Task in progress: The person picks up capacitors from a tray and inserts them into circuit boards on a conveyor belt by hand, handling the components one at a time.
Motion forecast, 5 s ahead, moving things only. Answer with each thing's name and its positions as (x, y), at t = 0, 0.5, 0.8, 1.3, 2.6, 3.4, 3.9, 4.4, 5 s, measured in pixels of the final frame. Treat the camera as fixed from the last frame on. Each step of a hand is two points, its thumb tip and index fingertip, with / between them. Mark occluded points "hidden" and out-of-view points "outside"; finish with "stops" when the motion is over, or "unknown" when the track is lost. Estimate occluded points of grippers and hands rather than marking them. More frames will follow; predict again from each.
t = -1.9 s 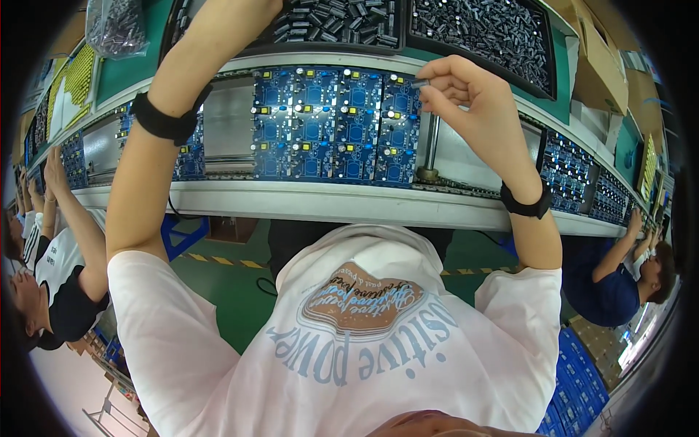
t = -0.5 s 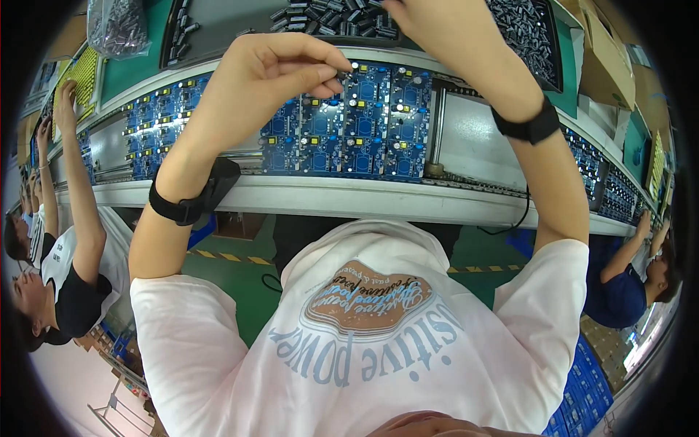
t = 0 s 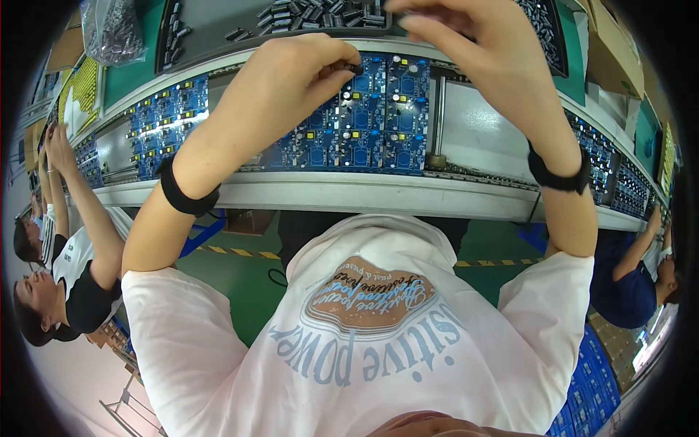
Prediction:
small black capacitor: (398, 16) (474, 66) (466, 68) (467, 68) (423, 111) stops
small black capacitor: hidden hidden hidden hidden (336, 25) (363, 86) (374, 102) (377, 102) hidden
small black capacitor: hidden hidden hidden hidden hidden hidden (465, 58) (469, 86) (433, 143)
left hand: (345, 76)/(349, 59) (347, 71)/(354, 56) (348, 68)/(355, 55) (345, 67)/(362, 52) (315, 31)/(331, 22) (346, 90)/(358, 72) (366, 107)/(378, 94) (360, 107)/(376, 94) (317, 2)/outside
right hand: (416, 25)/(403, 10) (481, 71)/(468, 58) (477, 69)/(460, 62) (474, 71)/(453, 59) (426, 115)/(422, 99) outside (463, 65)/(458, 55) (477, 95)/(458, 82) (444, 149)/(439, 133)

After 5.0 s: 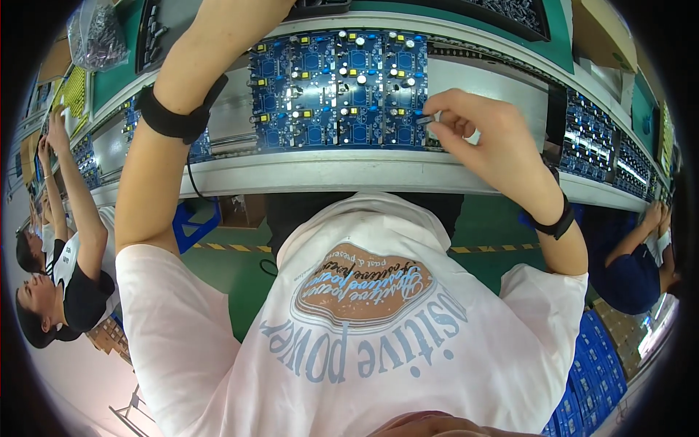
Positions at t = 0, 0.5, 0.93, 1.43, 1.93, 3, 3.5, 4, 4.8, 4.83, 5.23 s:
small black capacitor: hidden hidden (282, 36) (267, 44) (280, 42) (283, 43) (284, 42) (290, 43) (301, 45) stops
small black capacitor: hidden hidden hidden hidden outside (420, 81) (397, 112) (396, 117) hidden hidden hidden
left hand: outside (281, 15)/(287, 3) (270, 42)/(295, 31) (256, 52)/(258, 33) (275, 48)/(280, 32) (275, 47)/(282, 32) (276, 48)/(284, 32) (281, 47)/(291, 32) (293, 49)/(304, 34) stops
right hand: (438, 125)/(432, 108) (427, 130)/(422, 115) (423, 110)/(414, 89) outside outside (434, 89)/(423, 72) (405, 119)/(400, 106) (402, 130)/(399, 115) outside outside outside

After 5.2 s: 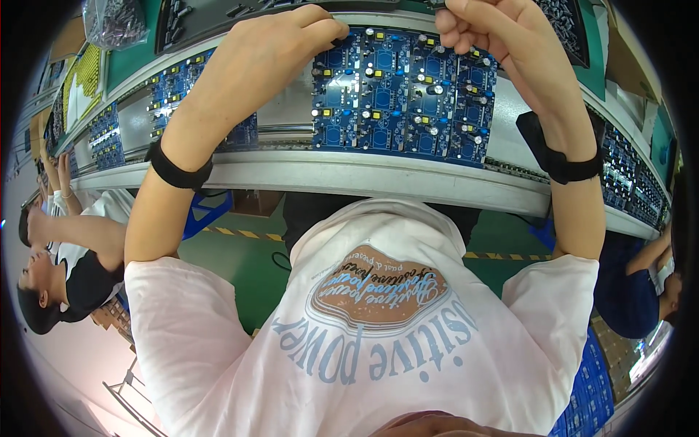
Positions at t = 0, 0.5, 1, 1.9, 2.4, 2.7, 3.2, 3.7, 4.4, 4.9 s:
small black capacitor: (439, 3) (441, 33) (411, 45) (419, 40) (428, 40) (432, 37) (441, 40) (436, 47) hidden hidden
small black capacitor: hidden hidden hidden hidden hidden hidden (333, 58) (347, 80) (338, 74) (360, 82)
left hand: (326, 47)/(340, 31) outside outside (310, 15)/(333, 15) (309, 28)/(332, 26) (318, 27)/(338, 23) (309, 60)/(328, 46) (329, 81)/(354, 65) (317, 83)/(330, 61) (347, 87)/(362, 70)
right hand: outside (452, 36)/(444, 22) (421, 49)/(414, 33) (430, 46)/(431, 38) (437, 45)/(431, 28) (444, 43)/(437, 27) (453, 45)/(447, 31) (449, 52)/(438, 33) outside outside

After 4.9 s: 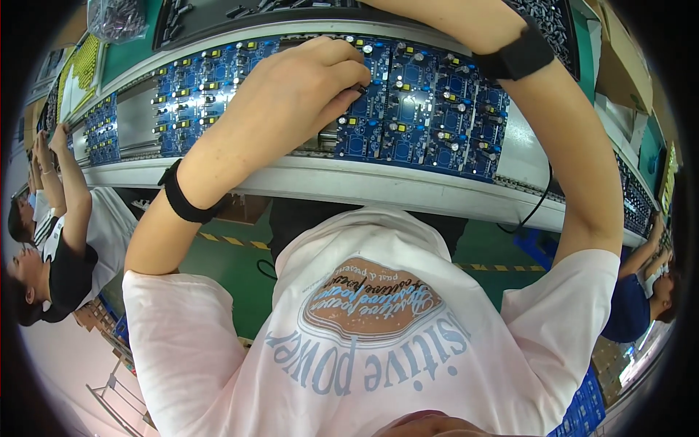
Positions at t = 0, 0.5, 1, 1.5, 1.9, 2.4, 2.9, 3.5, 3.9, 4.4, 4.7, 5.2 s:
small black capacitor: hidden hidden (472, 42) (439, 89) (431, 95) hidden hidden hidden hidden hidden hidden hidden
small black capacitor: hidden hidden hidden hidden (341, 15) (342, 79) (353, 116) (375, 132) hidden hidden hidden hidden
small black capacitor: hidden hidden hidden hidden hidden hidden hidden (480, 75) (475, 92) (445, 130) (444, 140) (448, 141)
blue circuit board panel: (215, 97) (215, 97) (215, 97) (215, 97) (215, 97) (215, 97) (215, 97) (215, 97) (215, 97) (215, 97) (215, 97) (237, 98)
left hand: (347, 94)/(364, 77) (343, 95)/(366, 77) (343, 21)/(352, 4) outside (329, 19)/(348, 10) (328, 83)/(356, 69) (337, 124)/(344, 105) (363, 140)/(372, 124) (357, 140)/(372, 126) (367, 136)/(383, 115) (290, 128)/(288, 104) (258, 143)/(238, 106)
right hand: outside outside (484, 48)/(469, 30) (449, 98)/(443, 80) (443, 103)/(435, 86) (435, 77)/(431, 56) outside (486, 84)/(474, 67) (486, 101)/(469, 82) (455, 139)/(448, 126) (452, 146)/(444, 133) (457, 146)/(451, 135)

